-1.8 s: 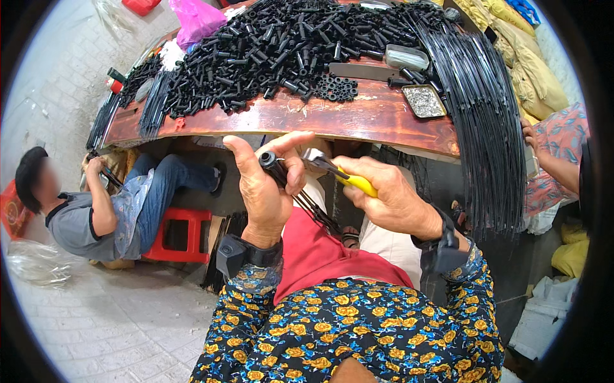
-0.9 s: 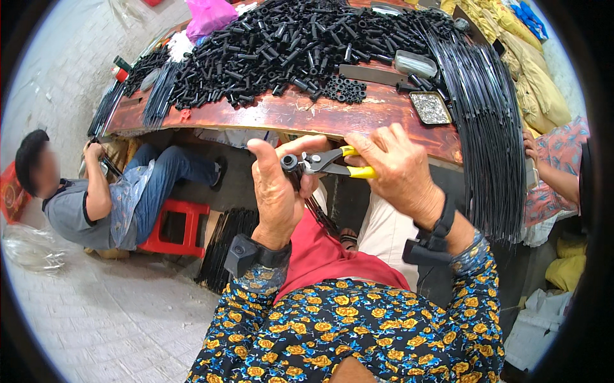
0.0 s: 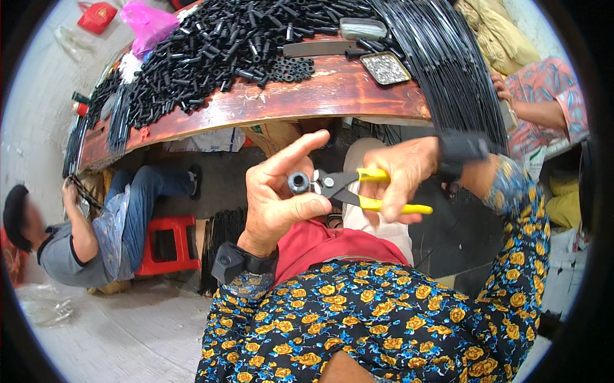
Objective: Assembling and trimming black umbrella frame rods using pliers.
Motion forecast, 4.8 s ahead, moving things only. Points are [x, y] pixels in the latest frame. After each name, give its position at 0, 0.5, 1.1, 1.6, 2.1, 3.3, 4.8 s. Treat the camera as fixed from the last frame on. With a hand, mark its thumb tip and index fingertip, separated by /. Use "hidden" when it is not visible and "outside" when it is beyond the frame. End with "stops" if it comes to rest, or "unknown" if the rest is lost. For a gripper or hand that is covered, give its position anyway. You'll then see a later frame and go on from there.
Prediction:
yellow-handled end-cutting pliers: [357, 190] [357, 170] [366, 187] [355, 181] [344, 226] [376, 45] [354, 89]
black umbrella frame with ribs and plastic runner: [301, 188] [306, 176] [308, 179] [285, 181] [281, 182] [269, 162] [300, 174]
left hand: [334, 206]/[324, 145] [338, 196]/[330, 140] [339, 202]/[331, 130] [221, 143]/[306, 128] [228, 135]/[273, 152] [204, 141]/[257, 151] [247, 134]/[299, 125]
right hand: [382, 227]/[369, 224] [374, 210]/[356, 181] [397, 223]/[397, 225] [359, 198]/[349, 200] [345, 256]/[323, 259] [381, 60]/[382, 55] [321, 142]/[316, 115]

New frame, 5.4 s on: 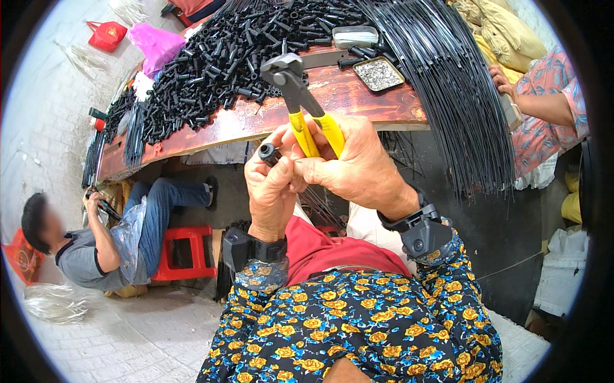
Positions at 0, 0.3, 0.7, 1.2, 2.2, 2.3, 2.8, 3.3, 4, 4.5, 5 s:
yellow-handled end-cutting pliers: [306, 113] [339, 98] [330, 105] [341, 106] [306, 140] [310, 118] [312, 171] [303, 167] [303, 179] [300, 179] [314, 190]
black umbrella frame with ribs and plastic runner: [295, 180] [311, 177] [311, 180] [308, 179] [303, 192] [299, 197] [272, 198] [272, 198] [271, 204] [267, 211] [280, 220]
left hand: [286, 157]/[288, 126] [250, 151]/[304, 113] [258, 140]/[309, 115] [265, 138]/[310, 122] [260, 146]/[303, 137] [248, 145]/[307, 136] [226, 158]/[290, 152] [224, 159]/[285, 154] [224, 169]/[283, 161] [219, 175]/[279, 165] [228, 185]/[290, 171]
right hand: [299, 161]/[290, 144] [318, 136]/[308, 116] [311, 143]/[299, 122] [316, 145]/[303, 131] [302, 158]/[294, 145] [296, 166]/[288, 152] [337, 171]/[336, 157] [333, 170]/[315, 146] [329, 183]/[313, 147] [325, 179]/[312, 164] [337, 187]/[329, 170]

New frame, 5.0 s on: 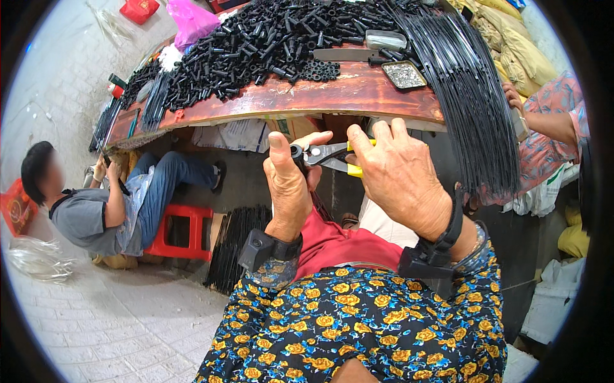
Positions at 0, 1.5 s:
yellow-handled end-cutting pliers: [345, 157] [374, 112]
black umbrella frame with ribs and plastic runner: [309, 180] [217, 166]
left hand: [268, 132]/[323, 138] [113, 143]/[156, 105]
right hand: [366, 157]/[362, 139] [371, 130]/[378, 112]

